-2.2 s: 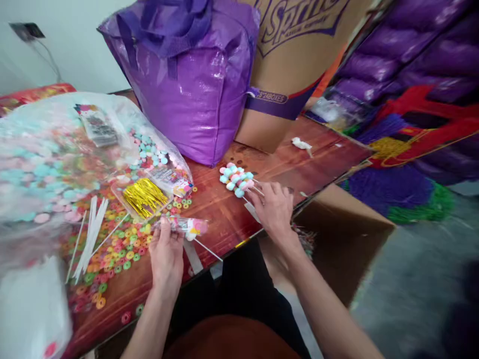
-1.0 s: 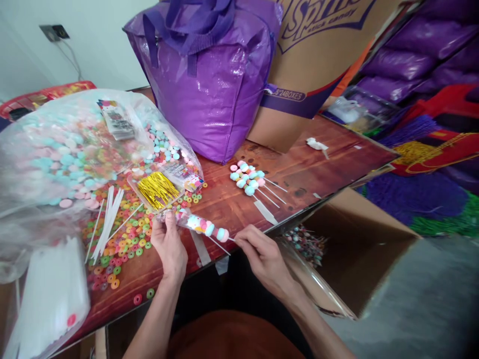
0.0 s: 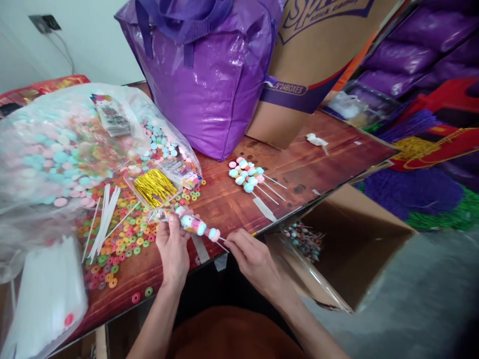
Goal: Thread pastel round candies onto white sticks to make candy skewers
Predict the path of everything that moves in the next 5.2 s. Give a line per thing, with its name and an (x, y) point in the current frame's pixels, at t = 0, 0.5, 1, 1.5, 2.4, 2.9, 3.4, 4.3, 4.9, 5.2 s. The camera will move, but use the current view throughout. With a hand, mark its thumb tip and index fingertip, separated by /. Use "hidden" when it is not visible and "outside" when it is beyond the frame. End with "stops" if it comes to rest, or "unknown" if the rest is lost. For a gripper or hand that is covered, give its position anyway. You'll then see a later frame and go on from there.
pastel candy skewer: (202, 228) (200, 229) (198, 226) (189, 225) (167, 221) (130, 230) (115, 229) (148, 215) (176, 212) (180, 215)
clear printed candy wrapper: (176, 216) (175, 214) (180, 217) (180, 219) (164, 217) (123, 227) (113, 224) (147, 208) (178, 203) (181, 209)
gold twist tie: hidden hidden hidden hidden hidden hidden hidden (142, 235) (173, 237) (178, 237)
left hand: (175, 213)/(180, 213) (182, 213)/(186, 210) (185, 214)/(187, 210) (179, 217)/(186, 214) (182, 228)/(192, 226) (149, 240)/(158, 229) (126, 240)/(133, 245) (147, 234)/(146, 238) (171, 233)/(168, 241) (175, 234)/(176, 237)
right hand: (229, 240)/(227, 249) (219, 243)/(221, 252) (220, 242)/(214, 249) (214, 247)/(211, 259) (192, 245)/(190, 256) (155, 231)/(163, 250) (161, 190)/(161, 191) (159, 236)/(159, 243) (179, 233)/(182, 240) (183, 235)/(184, 240)

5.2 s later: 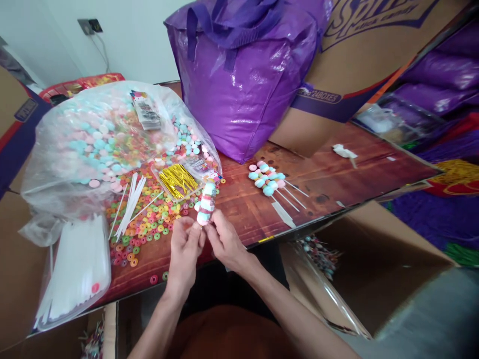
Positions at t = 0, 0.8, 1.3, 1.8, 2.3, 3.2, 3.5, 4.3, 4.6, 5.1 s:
pastel candy skewer: (206, 206) (208, 204) (223, 222) (242, 222) hidden hidden hidden hidden hidden hidden
clear printed candy wrapper: (207, 200) (209, 197) (222, 228) (240, 219) hidden hidden hidden hidden hidden hidden
pastel candy skewer: (210, 216) (210, 216) (210, 216) (210, 216) (210, 216) (210, 216) (210, 216) (210, 214) (215, 214) (227, 226)
clear printed candy wrapper: hidden hidden hidden hidden hidden (237, 196) (233, 205) (203, 223) (189, 219) (197, 215)
gold twist tie: (202, 226) (208, 222) (227, 223) (256, 243) hidden hidden hidden hidden hidden hidden
left hand: (202, 223)/(199, 227) (209, 224)/(203, 228) (209, 220)/(226, 236) (261, 240)/(256, 242) (218, 174)/(217, 172) (231, 202)/(235, 205) (223, 204)/(224, 203) (190, 215)/(186, 219) (177, 212)/(176, 218) (182, 210)/(181, 215)
right hand: (207, 225)/(208, 230) (214, 227)/(204, 228) (235, 225)/(231, 236) (260, 248)/(253, 252) (319, 230)/(315, 228) (239, 197)/(238, 203) (237, 209)/(238, 218) (227, 223)/(228, 233) (234, 227)/(228, 231) (254, 247)/(249, 251)

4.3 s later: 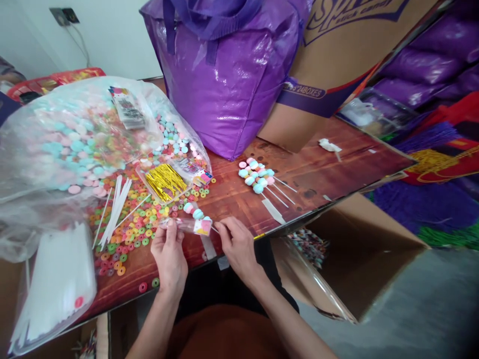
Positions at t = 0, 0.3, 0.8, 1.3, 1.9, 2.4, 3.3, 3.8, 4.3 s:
pastel candy skewer: (200, 215) (204, 216) (218, 229) (208, 233) (207, 233) (207, 232) (205, 232) (203, 229) (196, 220)
clear printed candy wrapper: (192, 226) (177, 222) (185, 218) (188, 223) (187, 223) (188, 220) (190, 221) (193, 218) (192, 214)
left hand: (176, 219)/(173, 223) (163, 217)/(164, 222) (169, 213)/(169, 218) (174, 216)/(178, 221) (175, 217)/(178, 222) (187, 217)/(183, 221) (189, 216)/(188, 214) (198, 218)/(201, 219) (204, 222)/(208, 222)
right hand: (217, 224)/(218, 234) (224, 227)/(218, 232) (243, 247)/(238, 251) (232, 246)/(230, 256) (228, 244)/(233, 260) (227, 249)/(227, 261) (224, 249)/(223, 260) (219, 244)/(220, 257) (223, 251)/(224, 266)

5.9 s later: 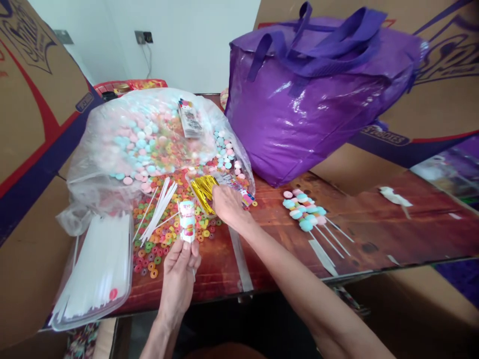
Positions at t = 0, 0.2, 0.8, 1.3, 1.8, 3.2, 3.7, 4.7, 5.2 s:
pastel candy skewer: (187, 223) (185, 223) (217, 225) (242, 231) (252, 242) (287, 266) (291, 255) hidden hidden
clear printed candy wrapper: (187, 218) (184, 218) (218, 220) (246, 222) (253, 236) (294, 263) (289, 250) hidden hidden
gold twist tie: hidden (211, 192) (206, 244) (225, 246) (244, 263) (281, 269) (307, 289) hidden hidden
bunch of pastel candy skewers: (305, 209) (305, 209) (305, 209) (305, 209) (305, 209) (305, 209) (305, 209) (305, 208) (288, 222)
left hand: (191, 243)/(190, 249) (189, 243)/(190, 246) (215, 244)/(208, 245) (239, 251)/(229, 257) (249, 258)/(242, 261) unknown
right hand: (219, 197)/(214, 196) (221, 197)/(213, 194) (223, 245)/(222, 255) (243, 257)/(241, 266) (251, 261)/(253, 271) (296, 271)/(290, 279) (318, 299)/(306, 308) (317, 234)/(321, 233) (301, 250)/(303, 258)

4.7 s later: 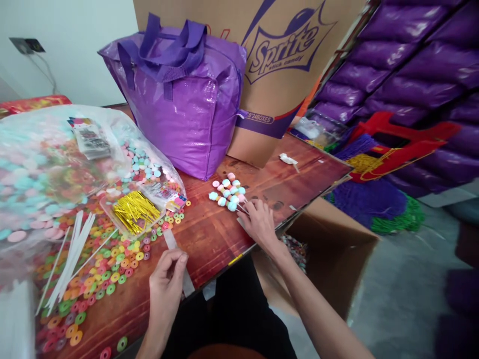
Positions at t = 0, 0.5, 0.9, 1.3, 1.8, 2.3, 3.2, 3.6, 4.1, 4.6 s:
bunch of pastel candy skewers: (228, 193) (214, 212) (217, 213) (220, 214) (219, 217) (217, 219) stops
clear printed candy wrapper: hidden hidden hidden hidden hidden hidden hidden hidden (172, 191) (198, 229)
left hand: (185, 257)/(187, 260) (190, 240)/(191, 242) (209, 181)/(214, 181) (217, 185)/(218, 187) (198, 205)/(202, 206) (198, 211)/(202, 218) (202, 213)/(203, 218) (177, 195)/(179, 193) (170, 189)/(172, 192) (185, 241)/(196, 230)
right hand: (241, 213)/(244, 210) (229, 232)/(231, 239) (232, 233)/(228, 239) (236, 236)/(231, 242) (232, 243)/(224, 245) (230, 242)/(222, 245) (218, 236)/(212, 240) (219, 241)/(216, 241) (219, 244)/(216, 243) (197, 237)/(194, 243)

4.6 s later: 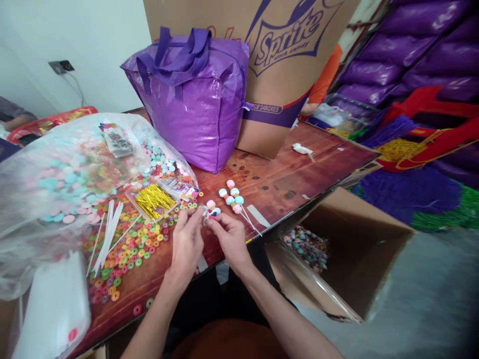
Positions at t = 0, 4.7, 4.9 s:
clear printed candy wrapper: (210, 212) (200, 230) (199, 230)
left hand: (198, 222)/(207, 213) (201, 233)/(197, 237) (199, 229)/(195, 231)
right hand: (208, 219)/(206, 224) (252, 237)/(252, 239) (273, 244)/(270, 247)

